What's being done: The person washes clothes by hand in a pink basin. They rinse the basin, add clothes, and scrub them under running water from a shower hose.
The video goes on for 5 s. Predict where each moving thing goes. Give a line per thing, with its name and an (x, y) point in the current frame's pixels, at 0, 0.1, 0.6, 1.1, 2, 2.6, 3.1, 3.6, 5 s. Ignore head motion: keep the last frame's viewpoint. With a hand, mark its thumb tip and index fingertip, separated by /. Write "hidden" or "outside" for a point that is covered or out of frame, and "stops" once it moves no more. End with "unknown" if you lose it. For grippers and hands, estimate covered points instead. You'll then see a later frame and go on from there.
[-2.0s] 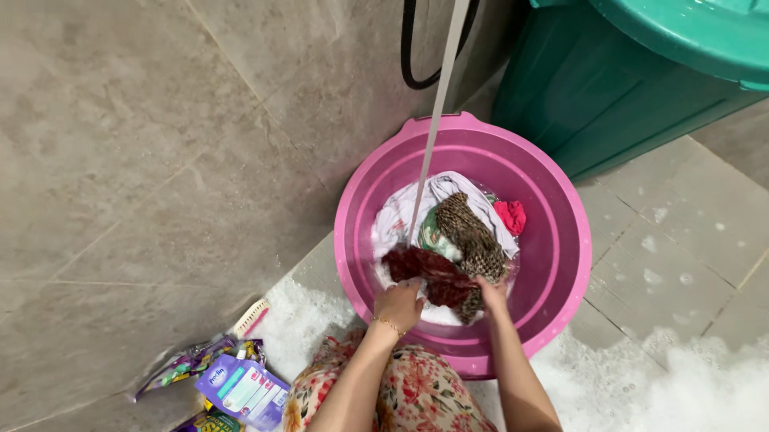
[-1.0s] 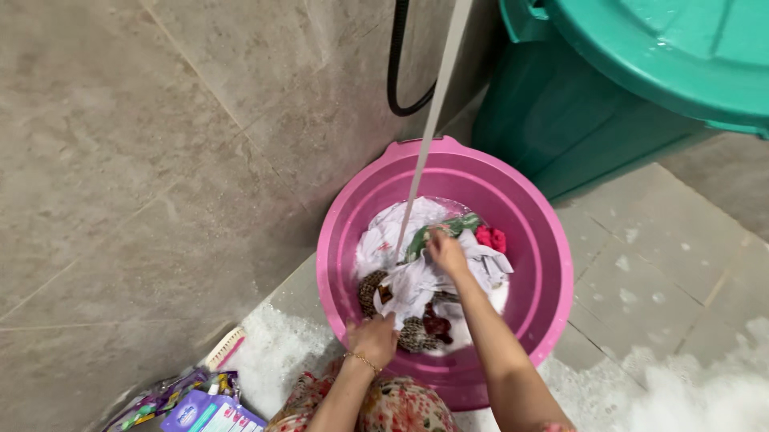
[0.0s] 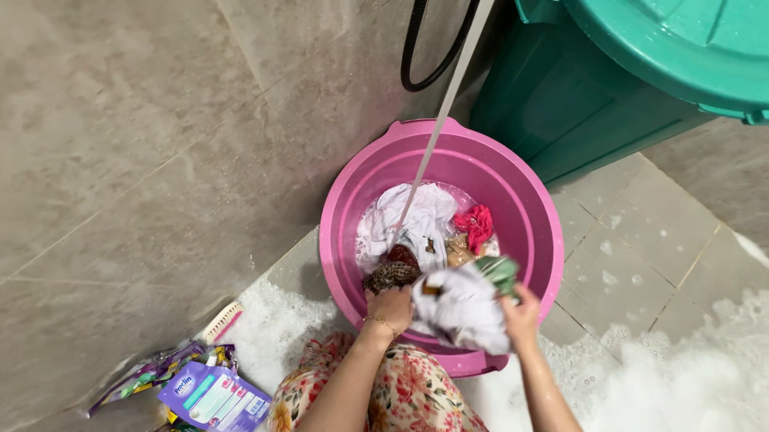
dark maroon cloth: (402, 257) (402, 257) hidden hidden (467, 253) hidden hidden (479, 294) (434, 243)
leopard-print cloth: (392, 277) (397, 280) (415, 289) (391, 272) (447, 213) (421, 239) stops
green patterned cloth: (499, 274) (547, 253) (443, 233) (482, 256) stops
pale lavender garment: (457, 302) (492, 286) (403, 219) (407, 248) (407, 248) (407, 248) (460, 268) (467, 218) (417, 216)
orange multicolored cloth: hidden hidden hidden hidden (435, 296) (435, 296) (459, 320) (415, 282) (371, 209)
right hand: (502, 294)/(500, 289) (539, 275)/(540, 267) (440, 255)/(454, 236) (422, 298)/(425, 257) (504, 205)/(513, 195) (425, 297)/(416, 282) (517, 289)/(523, 269) (470, 237)/(484, 208) (472, 231)/(507, 229)

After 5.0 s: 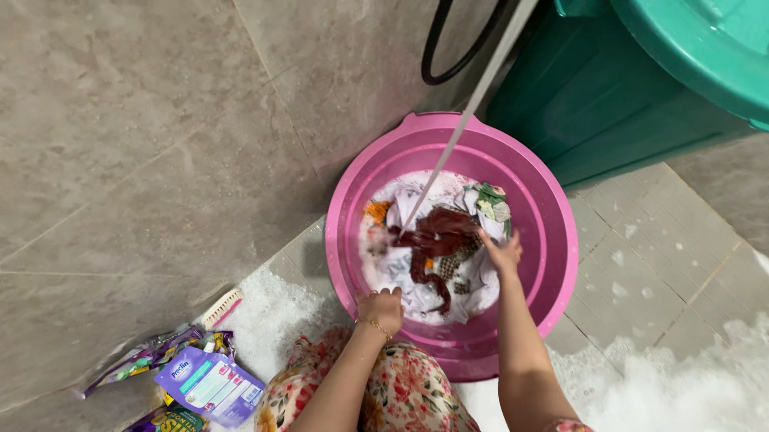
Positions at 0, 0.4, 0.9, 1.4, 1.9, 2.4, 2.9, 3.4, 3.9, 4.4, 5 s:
dark maroon cloth: (437, 238) (442, 239) (420, 258) (389, 267) stops
leopard-print cloth: (454, 260) (465, 293) (475, 323) (414, 257) (442, 269) stops
green patterned cloth: (491, 202) (491, 202) (491, 202) (491, 202) (491, 202) (491, 202) (477, 298) (467, 284) stops
bright red cloth: (453, 185) (453, 185) (453, 185) (453, 185) (453, 185) (459, 203) (467, 228) (479, 264) (467, 249) (486, 262) hidden
left hand: (400, 308)/(396, 298) (400, 308)/(396, 295) (404, 299)/(402, 289) (403, 301)/(403, 286) (406, 298)/(403, 286) (409, 315)/(406, 293) (406, 312)/(404, 299) (451, 281)/(420, 223) (494, 279)/(456, 219) (487, 277)/(492, 253) (469, 257)/(463, 249)
right hand: (478, 229)/(514, 229) (462, 268)/(487, 241) (502, 319)/(502, 288) (450, 248)/(461, 213) (400, 275)/(392, 263) (475, 219)/(476, 194) (462, 282)/(466, 273) (480, 275)/(468, 246) (524, 248)/(476, 225) (492, 291)/(468, 291) (475, 257)/(478, 249)

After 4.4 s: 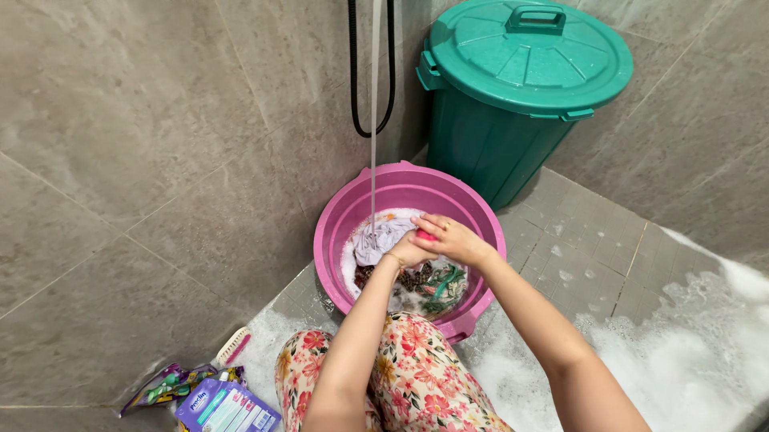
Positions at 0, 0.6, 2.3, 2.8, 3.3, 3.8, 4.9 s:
green patterned cloth: (445, 287) (445, 287) (445, 287) (443, 286) (474, 226) (465, 199) (468, 231)
bright red cloth: (427, 234) hidden hidden (511, 281) stops
left hand: (437, 253)/(437, 238) (423, 246)/(419, 244) (392, 270)/(386, 266) (380, 280)/(370, 275) (440, 279)/(430, 235) (440, 260)/(439, 257) (472, 268)/(442, 210)
right hand: (431, 245)/(410, 239) (427, 246)/(428, 240) (431, 132)/(455, 99) (442, 304)/(449, 290) (485, 216)/(482, 213) (503, 159)/(495, 160) (469, 242)/(463, 214)

